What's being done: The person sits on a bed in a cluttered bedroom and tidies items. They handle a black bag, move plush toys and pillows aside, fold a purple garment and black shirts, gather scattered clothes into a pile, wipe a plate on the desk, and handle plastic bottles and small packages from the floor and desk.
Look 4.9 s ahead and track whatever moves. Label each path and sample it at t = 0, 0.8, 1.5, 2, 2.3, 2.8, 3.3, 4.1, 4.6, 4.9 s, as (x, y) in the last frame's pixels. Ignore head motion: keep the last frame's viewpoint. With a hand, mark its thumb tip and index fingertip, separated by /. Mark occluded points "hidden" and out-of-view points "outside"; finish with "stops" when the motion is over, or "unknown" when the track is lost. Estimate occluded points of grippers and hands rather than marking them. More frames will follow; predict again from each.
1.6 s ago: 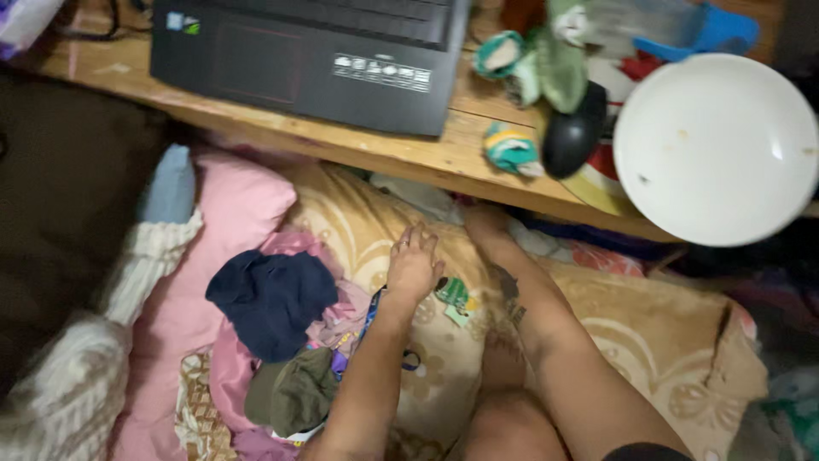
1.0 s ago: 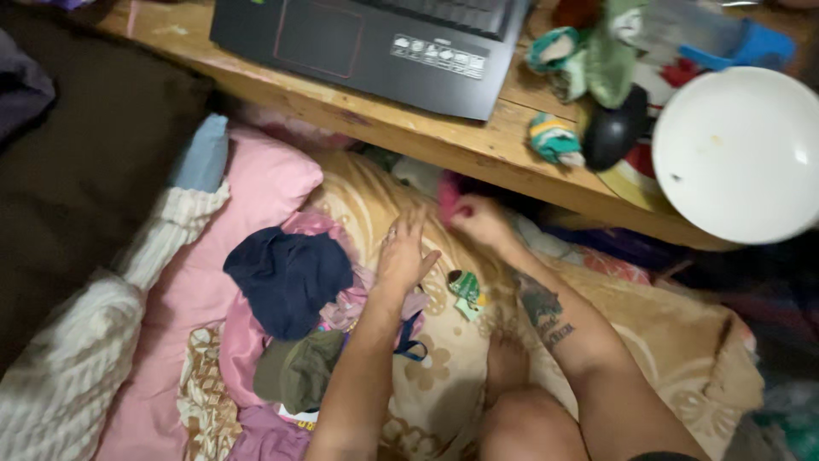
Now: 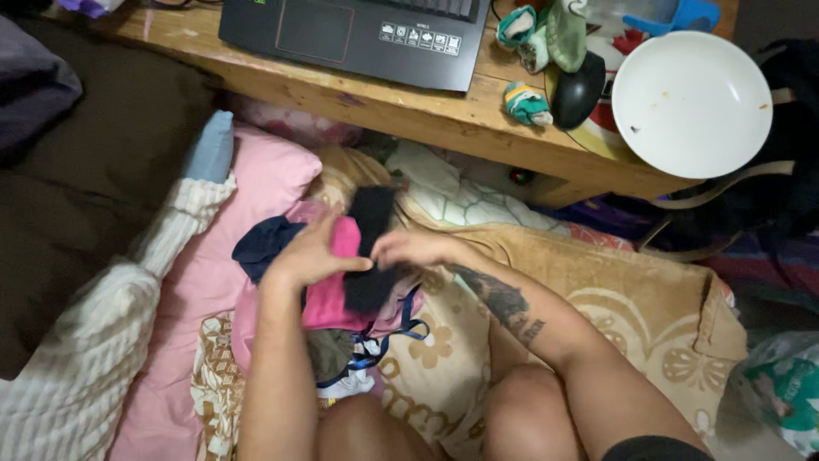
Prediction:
hot pink garment: (333, 284) (334, 259) stops
black garment: (370, 250) (362, 203) stops
pale pink garment: hidden hidden hidden hidden hidden hidden hidden (494, 221) (391, 291) (392, 277)
cream white cloth: (424, 168) (424, 168) (424, 168) (424, 168) (424, 168) (424, 168) (424, 168) (455, 240) (364, 206) (357, 215)
left hand: (362, 262)/(335, 203) (411, 252)/(390, 204) (417, 228)/(398, 193) (457, 243)/(449, 206) (433, 239)/(417, 200) (394, 247)/(367, 205) (395, 244)/(367, 208) (427, 240)/(437, 225) (333, 229)/(326, 218) (339, 237)/(330, 204)
right hand: (401, 262)/(386, 258) (478, 176)/(479, 156) (501, 166)/(508, 151) (518, 192)/(528, 170) (475, 205)/(478, 185) (423, 186)/(429, 147) (432, 191)/(439, 167) (510, 221)/(520, 219) (417, 273)/(413, 254) (427, 201)/(428, 181)

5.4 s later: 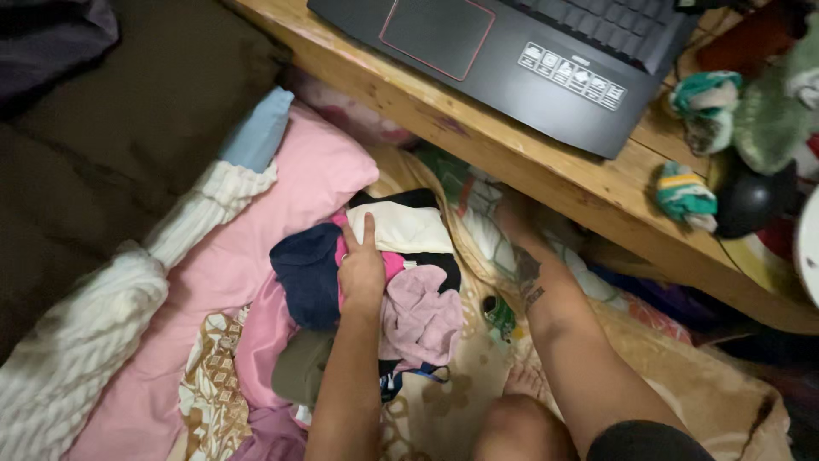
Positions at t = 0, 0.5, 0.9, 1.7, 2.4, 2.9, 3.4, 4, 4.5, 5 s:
cream white cloth: (403, 228) (404, 228) (405, 227) (396, 234) (506, 307) (555, 351) (535, 360) (558, 351) (541, 337) (525, 286)
left hand: (371, 252)/(367, 213) (373, 251)/(367, 210) (370, 251)/(367, 212) (369, 260)/(362, 221) (472, 327)/(466, 299) (511, 357)/(510, 328) (493, 360)/(506, 326) (525, 356)/(507, 307) (518, 364)/(498, 303) (475, 345)/(463, 294)
right hand: (500, 208)/(505, 189) (471, 192)/(477, 173) (466, 188)/(472, 167) (519, 221)/(531, 200) (602, 343)/(622, 322) (583, 380)/(616, 348) (563, 363)/(566, 349) (550, 374)/(562, 345) (549, 348)/(555, 326) (543, 305)/(535, 274)

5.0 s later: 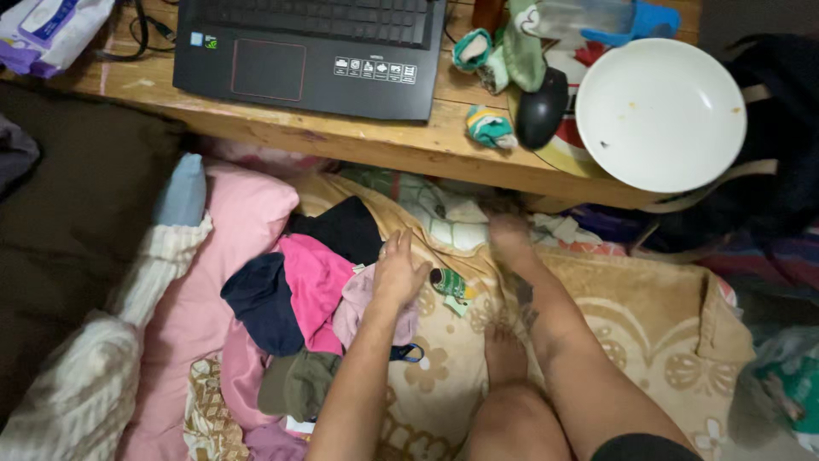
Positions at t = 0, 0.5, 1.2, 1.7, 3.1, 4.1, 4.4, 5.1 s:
hot pink garment: (315, 287) (315, 287) (315, 287) (315, 287) (315, 287) (312, 252) (318, 249) (297, 221)
pale pink garment: (362, 307) (362, 307) (344, 296) (309, 296) (199, 378) (198, 334) (164, 346) (147, 366)
cream white cloth: (468, 211) (459, 208) (424, 228) stops
left hand: (428, 266)/(406, 228) (365, 265)/(339, 240) (288, 278)/(281, 274) (346, 258)/(325, 230) (253, 295)/(249, 289) (249, 303)/(233, 293) (221, 312)/(190, 321) (204, 315)/(191, 311)
right hand: (497, 227)/(482, 202) (459, 224)/(453, 204) (377, 224)/(375, 223) (367, 205)/(352, 197) (336, 283)/(308, 242) (328, 238)/(316, 218) (317, 202)/(325, 197) (287, 170)/(295, 170)

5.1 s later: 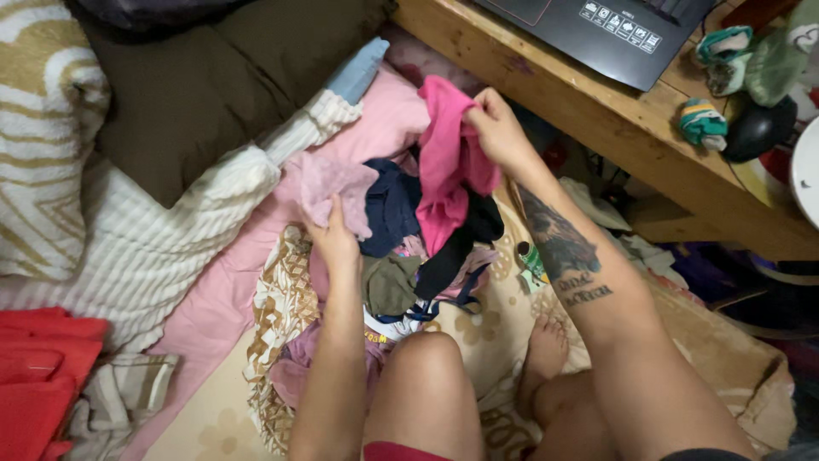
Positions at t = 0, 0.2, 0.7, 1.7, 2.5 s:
hot pink garment: (448, 156) (444, 150) (495, 145) (619, 220) (604, 207)
pale pink garment: (334, 191) (370, 183) (431, 222) (551, 243) (558, 214)
left hand: (335, 194)/(315, 189) (361, 178)/(354, 169) (428, 195)/(457, 192) (552, 286)/(566, 258) (517, 238)/(520, 225)
right hand: (466, 110)/(471, 113) (473, 101)/(468, 97) (504, 99)/(510, 88) (568, 255)/(555, 244) (592, 230)/(598, 211)

